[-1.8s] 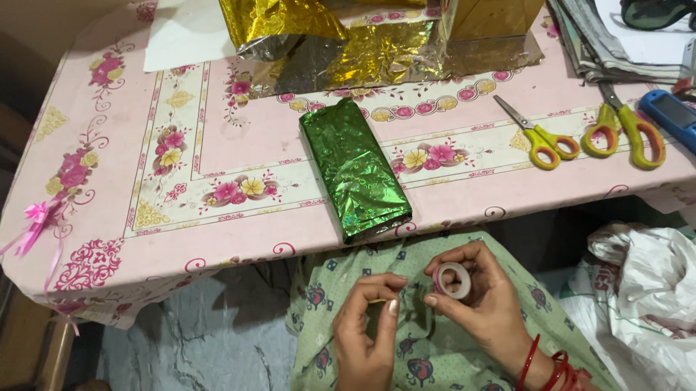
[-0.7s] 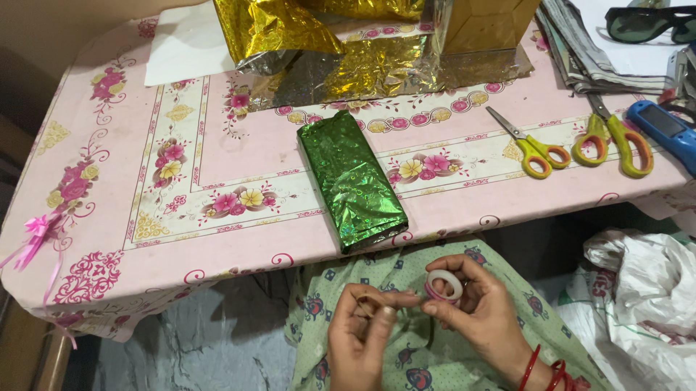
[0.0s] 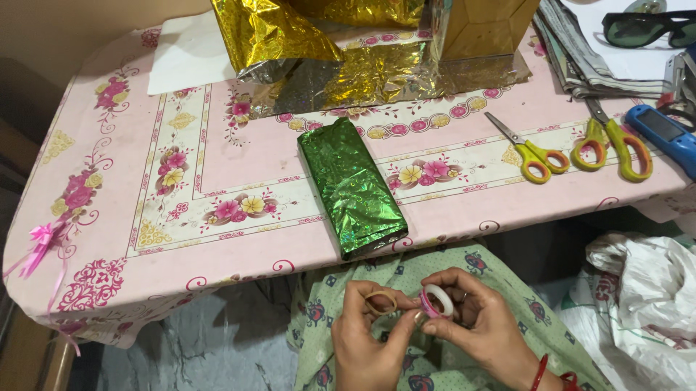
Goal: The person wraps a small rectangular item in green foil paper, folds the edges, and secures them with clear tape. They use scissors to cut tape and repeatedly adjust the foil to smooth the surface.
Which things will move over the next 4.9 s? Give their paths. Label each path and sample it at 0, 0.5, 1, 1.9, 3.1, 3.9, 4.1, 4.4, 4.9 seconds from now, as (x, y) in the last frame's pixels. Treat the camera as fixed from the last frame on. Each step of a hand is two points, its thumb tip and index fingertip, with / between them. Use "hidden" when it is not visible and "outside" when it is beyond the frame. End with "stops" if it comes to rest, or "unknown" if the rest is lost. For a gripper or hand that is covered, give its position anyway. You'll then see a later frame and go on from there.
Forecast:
small tape roll with pink core: (436, 302) (446, 327) (472, 382) (479, 375) (476, 365) (482, 372) (481, 373) (477, 375) (477, 379)
thin tan ring: (381, 303) (398, 305) (449, 317) (465, 329) hidden (471, 328) (472, 328) (472, 333) (473, 344)
left hand: (413, 312)/(386, 298) (425, 321)/(402, 301) (459, 364)/(443, 326) (460, 356)/(449, 332) (469, 363)/(464, 342) (475, 371)/(458, 344) (478, 375)/(464, 345) (472, 369)/(461, 342) (469, 365)/(454, 337)
right hand: (427, 326)/(425, 285) (441, 326)/(432, 283) (463, 324)/(463, 317) (474, 337)/(477, 340) (479, 335)/(478, 328) (483, 342)/(481, 332) (484, 343)/(482, 332) (484, 346)/(481, 338) (494, 348)/(485, 335)

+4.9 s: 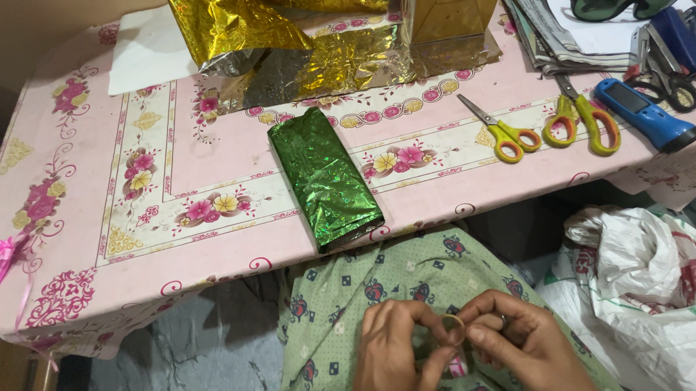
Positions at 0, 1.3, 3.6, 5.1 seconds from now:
small tape roll with pink core: (457, 365) (402, 301) (410, 245) (443, 217)
small yellow-handled scissors: (501, 131) (501, 131) (440, 335) (437, 279)
thin tan ring: (451, 330) (410, 297) (385, 248) hidden
left hand: (448, 352)/(431, 325) (395, 301)/(382, 295) (362, 269)/(350, 255) (402, 245)/(385, 227)
right hand: (473, 333)/(465, 321) (553, 214)/(548, 202) (473, 357)/(440, 359) (433, 324)/(417, 313)

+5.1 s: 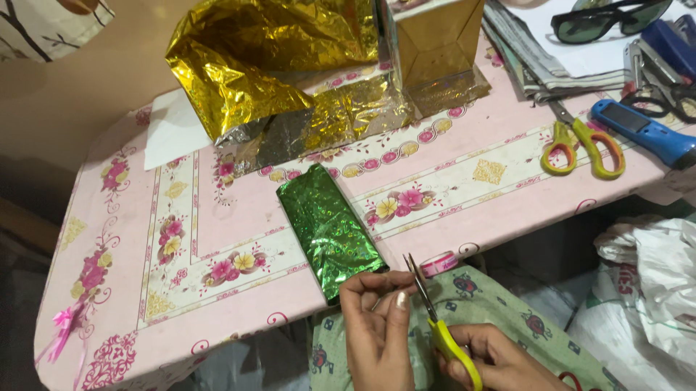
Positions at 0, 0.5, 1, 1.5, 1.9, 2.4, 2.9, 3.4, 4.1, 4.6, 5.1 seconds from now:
small green foil-wrapped box: (329, 231) (329, 231) (329, 231) (329, 231) (329, 231) (323, 238) (335, 255) (328, 229) (329, 223) (328, 225) (323, 225)
small tape roll with pink core: (438, 264) (427, 223) (441, 217) (431, 227) stops
small yellow-handled scissors: (438, 329) (437, 280) (460, 261) (499, 168) (478, 173) stops
left hand: (401, 294)/(384, 277) (404, 255)/(390, 240) (387, 262)/(371, 242) (291, 298)/(262, 288) (300, 298)/(275, 285) (298, 296)/(280, 279) (270, 307)/(247, 289) (265, 262)/(232, 241) (275, 235)/(239, 219) (271, 240)/(221, 229) (291, 256)/(236, 266)
right hand: (449, 370)/(434, 357) (443, 314)/(439, 318) (468, 282)/(462, 275) (513, 189)/(526, 183) (421, 253)/(399, 233) (391, 259)/(368, 234) (403, 249)/(381, 225) (388, 210)/(370, 194) (376, 204)/(368, 175) (378, 214)/(369, 186) (376, 214)/(367, 190)

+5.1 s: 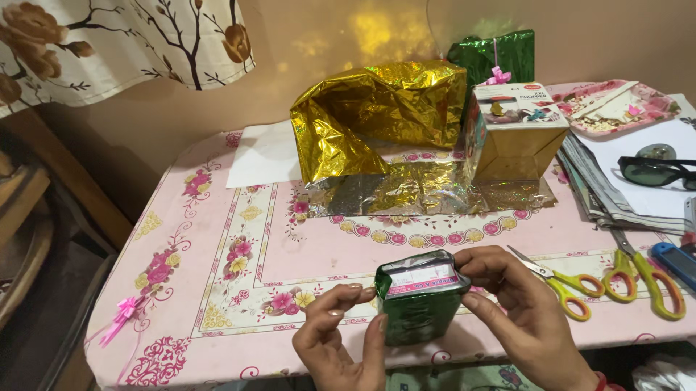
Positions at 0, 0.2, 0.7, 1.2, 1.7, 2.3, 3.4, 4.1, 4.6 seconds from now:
small green foil-wrapped box: (420, 298) (421, 300) (420, 301) (419, 304) (421, 305) (421, 302) (425, 311) stops
left hand: (380, 317)/(337, 314) (384, 317)/(340, 316) (388, 317)/(345, 315) (390, 319)/(351, 316) (390, 316)/(351, 313) (386, 306)/(354, 285) (387, 310)/(357, 256) (386, 305)/(357, 254) (383, 301)/(361, 257)
right hand: (469, 301)/(465, 276) (470, 303)/(465, 280) (469, 309)/(464, 289) (467, 312)/(458, 291) (464, 311)/(456, 295) (463, 303)/(460, 296) (457, 299)/(450, 277) (462, 301)/(456, 292) (467, 301)/(452, 294)

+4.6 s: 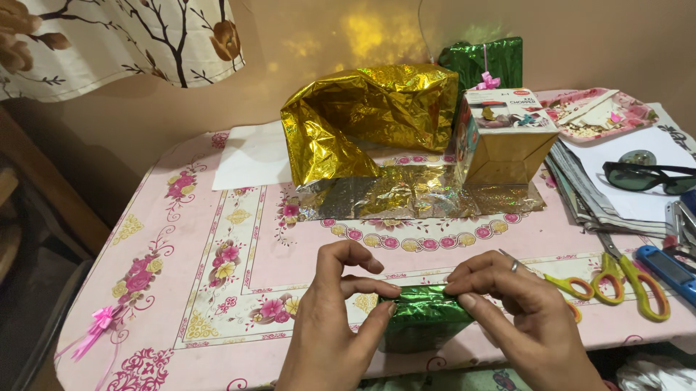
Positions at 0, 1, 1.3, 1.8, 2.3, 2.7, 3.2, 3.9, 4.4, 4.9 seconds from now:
small green foil-wrapped box: (424, 317) (419, 318) (418, 317) (414, 320) (414, 320) (413, 321) (415, 321) (419, 324) (423, 321) (438, 323)
left hand: (385, 305)/(362, 261) (384, 300)/(354, 263) (382, 299)/(354, 268) (385, 298)/(355, 267) (383, 300)/(351, 269) (362, 306)/(336, 279) (365, 326)/(353, 302) (374, 325)/(377, 314) (392, 322)/(394, 313) (408, 331)/(387, 318)
right hand: (470, 304)/(454, 296) (459, 309)/(456, 302) (457, 312)/(443, 295) (478, 325)/(425, 300) (478, 326)/(423, 303) (471, 327)/(423, 305) (471, 326)/(427, 306) (470, 328)/(431, 310) (480, 334)/(434, 313) (479, 330)/(435, 306)

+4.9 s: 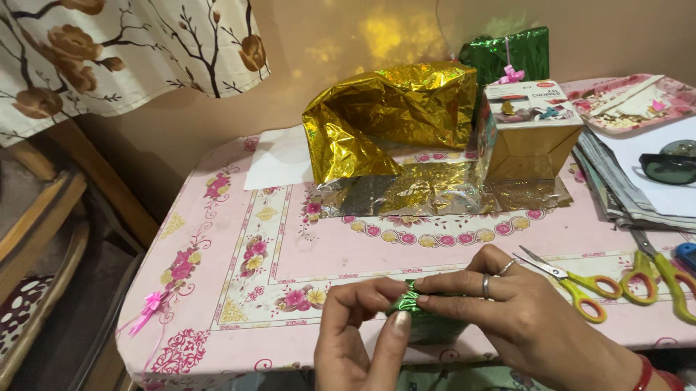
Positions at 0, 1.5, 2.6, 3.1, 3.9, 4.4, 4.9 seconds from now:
left hand: (399, 319)/(380, 306) (348, 305)/(393, 320) (407, 299)/(391, 287) (367, 308)/(380, 302) (390, 328)/(369, 318) (421, 319)/(403, 313) (416, 314)/(403, 309)
right hand: (467, 321)/(422, 297) (469, 320)/(429, 301) (469, 326)/(429, 305) (474, 327)/(432, 309) (473, 329)/(433, 310) stops

